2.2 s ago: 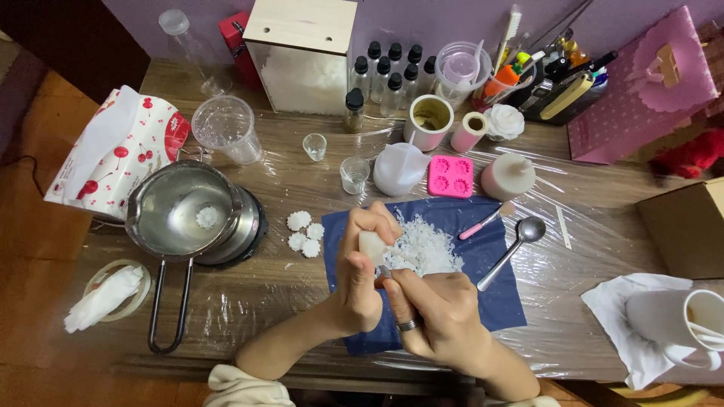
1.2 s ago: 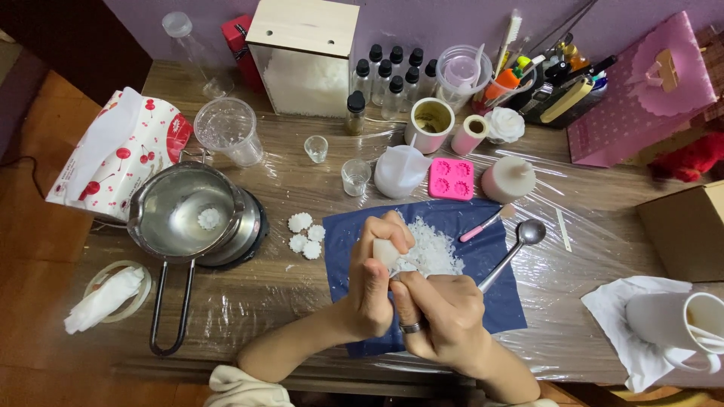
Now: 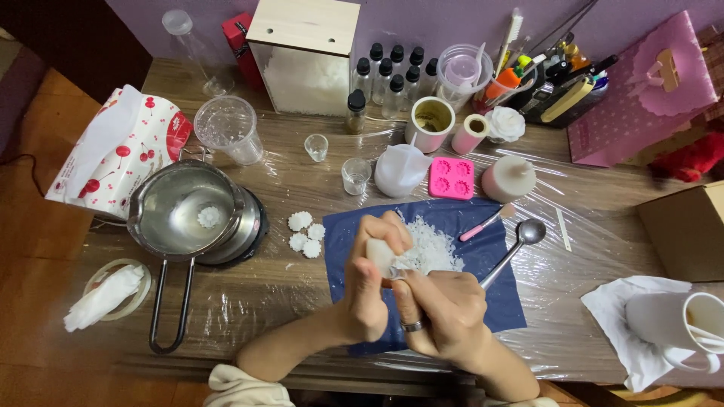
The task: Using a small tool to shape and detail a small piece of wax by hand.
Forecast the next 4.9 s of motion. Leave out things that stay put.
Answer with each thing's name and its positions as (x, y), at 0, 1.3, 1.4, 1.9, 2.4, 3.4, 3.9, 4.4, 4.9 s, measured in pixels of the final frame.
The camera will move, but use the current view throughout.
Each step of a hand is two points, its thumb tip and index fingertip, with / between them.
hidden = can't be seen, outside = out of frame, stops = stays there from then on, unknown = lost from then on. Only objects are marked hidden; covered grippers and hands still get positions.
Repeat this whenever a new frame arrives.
small white wax candle piece: (379, 253) (376, 250) (377, 250) (388, 254) (391, 255) (375, 247) (386, 254) (388, 259) (395, 264)
thin metal carving tool: (393, 275) (387, 276) (388, 276) (396, 277) (397, 277) (389, 277) (396, 273) (399, 276) (407, 274)
left hand: (361, 265)/(397, 255) (364, 261)/(392, 249) (365, 261)/(393, 249) (378, 266)/(403, 253) (377, 267)/(406, 256) (357, 261)/(390, 247) (373, 266)/(401, 253) (375, 269)/(401, 255) (382, 278)/(408, 260)
right hand: (401, 287)/(403, 288) (397, 290)/(399, 300) (397, 290)/(398, 296) (405, 292)/(407, 297) (403, 290)/(410, 302) (397, 290)/(406, 303) (402, 288)/(417, 310) stops

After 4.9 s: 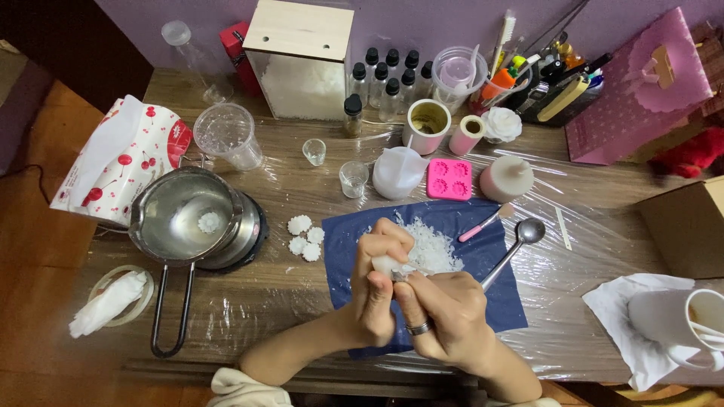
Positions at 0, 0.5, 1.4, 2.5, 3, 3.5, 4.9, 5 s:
small white wax candle piece: (387, 266) (372, 258) (373, 255) (373, 258) (376, 260) (379, 260) (386, 264) (386, 264)
left hand: (373, 279)/(401, 261) (359, 268)/(388, 254) (360, 266)/(391, 252) (362, 271)/(389, 257) (365, 271)/(391, 258) (368, 273)/(394, 259) (376, 274)/(402, 262) (377, 274)/(404, 264)
right hand: (404, 291)/(416, 308) (398, 289)/(396, 301) (397, 289)/(395, 301) (396, 290)/(397, 304) (396, 289)/(398, 305) (397, 289)/(402, 306) (403, 291)/(409, 307) (404, 290)/(410, 307)

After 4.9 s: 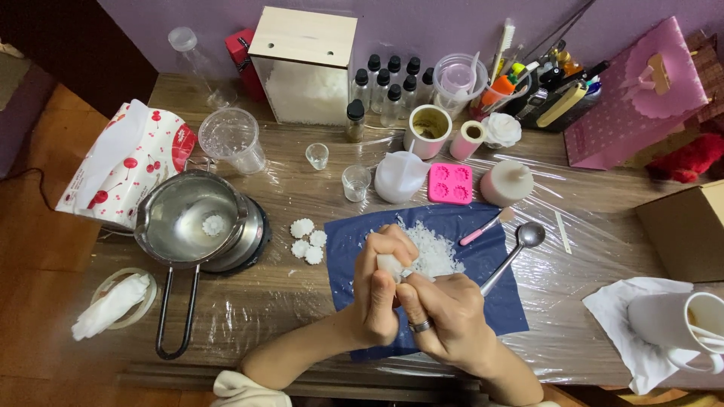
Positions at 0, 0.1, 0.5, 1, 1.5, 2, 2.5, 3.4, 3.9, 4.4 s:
small white wax candle piece: (389, 266) (390, 266) (389, 261) (396, 217) (398, 228) (389, 227) (399, 239) (399, 245) (406, 233) (402, 249)
thin metal carving tool: hidden hidden hidden (424, 272) (432, 268) (416, 227) (434, 240) (446, 239) (453, 238) (433, 244)
left hand: (380, 276)/(404, 265) (381, 275)/(406, 267) (378, 271)/(405, 260) (386, 234)/(389, 198) (412, 247)/(402, 219) (391, 224)/(421, 209) (412, 244)/(426, 236) (409, 248)/(426, 246) (421, 253)/(437, 212) (427, 297)/(427, 237)
right hand: (406, 293)/(411, 309) (407, 292)/(412, 309) (411, 288)/(423, 308) (430, 286)/(423, 273) (432, 272)/(463, 291) (447, 261)/(424, 232) (477, 279)/(432, 248) (470, 241)/(449, 225) (465, 254)/(454, 231) (446, 279)/(435, 251)

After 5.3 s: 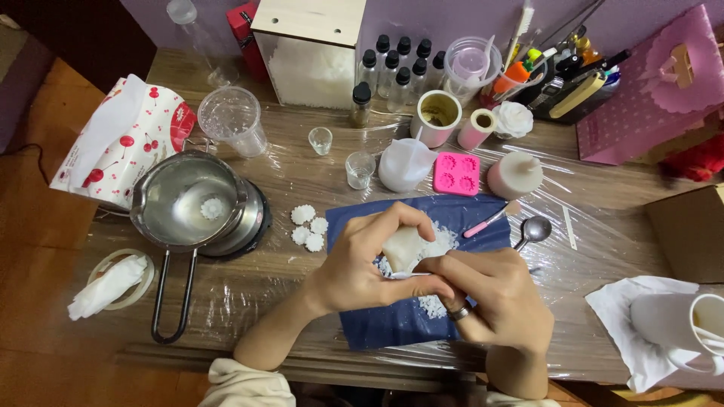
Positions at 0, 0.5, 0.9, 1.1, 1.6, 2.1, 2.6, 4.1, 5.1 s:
small white wax candle piece: (403, 248) (399, 267) (390, 260) (387, 261) (392, 230) (393, 244) (391, 253) (390, 250) (392, 258)
thin metal carving tool: (412, 275) (411, 283) (413, 265) (412, 262) (406, 254) (409, 259) (409, 255) (411, 265) (413, 276)
left hand: (443, 297)/(424, 241) (448, 306)/(423, 268) (446, 283)/(414, 257) (444, 276)/(409, 260) (434, 266)/(416, 224) (436, 269)/(418, 246) (444, 256)/(425, 252) (438, 288)/(410, 251) (436, 300)/(414, 263)
right hand: (443, 282)/(425, 280) (454, 287)/(423, 274) (457, 289)/(435, 285) (454, 292)/(431, 281) (437, 253)/(420, 265) (433, 259)/(421, 270) (434, 252)/(426, 272) (455, 287)/(426, 274) (457, 297)/(440, 290)

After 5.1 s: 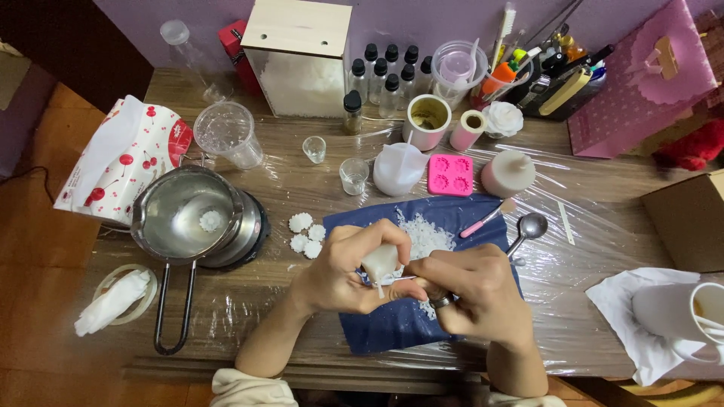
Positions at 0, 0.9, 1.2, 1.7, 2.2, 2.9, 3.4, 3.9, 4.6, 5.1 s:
small white wax candle piece: (380, 261) (367, 269) (364, 238) (377, 256) (373, 272) (372, 243) (377, 262) (370, 274) (370, 243) (375, 264)
thin metal carving tool: (403, 278) (410, 257) (412, 250) (405, 272) (404, 271) (403, 270) (404, 274) (398, 266) (403, 266) (402, 276)
left hand: (424, 300)/(401, 265) (425, 259)/(410, 266) (421, 271)/(395, 231) (421, 293)/(404, 252) (425, 292)/(402, 269) (422, 300)/(396, 231) (420, 294)/(404, 262) (425, 274)/(405, 267) (422, 283)/(398, 238) (420, 292)/(405, 263)
right hand: (447, 296)/(430, 290) (417, 255)/(401, 268) (423, 247)/(412, 255) (449, 289)/(422, 282) (445, 291)/(419, 280) (447, 289)/(411, 277) (448, 296)/(434, 291) (441, 288)/(418, 277) (420, 261)/(411, 274) (425, 271)/(413, 287)

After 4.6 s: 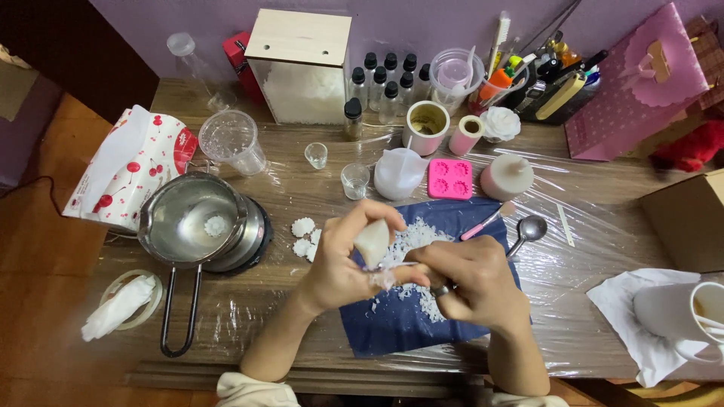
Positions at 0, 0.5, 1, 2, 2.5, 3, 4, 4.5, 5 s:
small white wax candle piece: (372, 242) (378, 263) (373, 275) (371, 272) (376, 267) (383, 257) (376, 281) (371, 273) (372, 239)
thin metal carving tool: (405, 265) (405, 274) (408, 267) (400, 280) (405, 276) (414, 277) (411, 275) (421, 255) (431, 234)
left hand: (424, 280)/(399, 237) (422, 290)/(407, 261) (425, 280)/(403, 268) (422, 301)/(395, 267) (410, 288)/(406, 261) (420, 300)/(404, 248) (426, 289)/(408, 276) (421, 257)/(411, 261) (419, 275)/(397, 229)
right hand: (422, 259)/(413, 272) (426, 269)/(415, 285) (444, 283)/(415, 275) (436, 285)/(410, 280) (447, 285)/(415, 274) (449, 290)/(431, 288) (452, 293)/(428, 287) (414, 256)/(403, 270) (451, 232)/(444, 236)

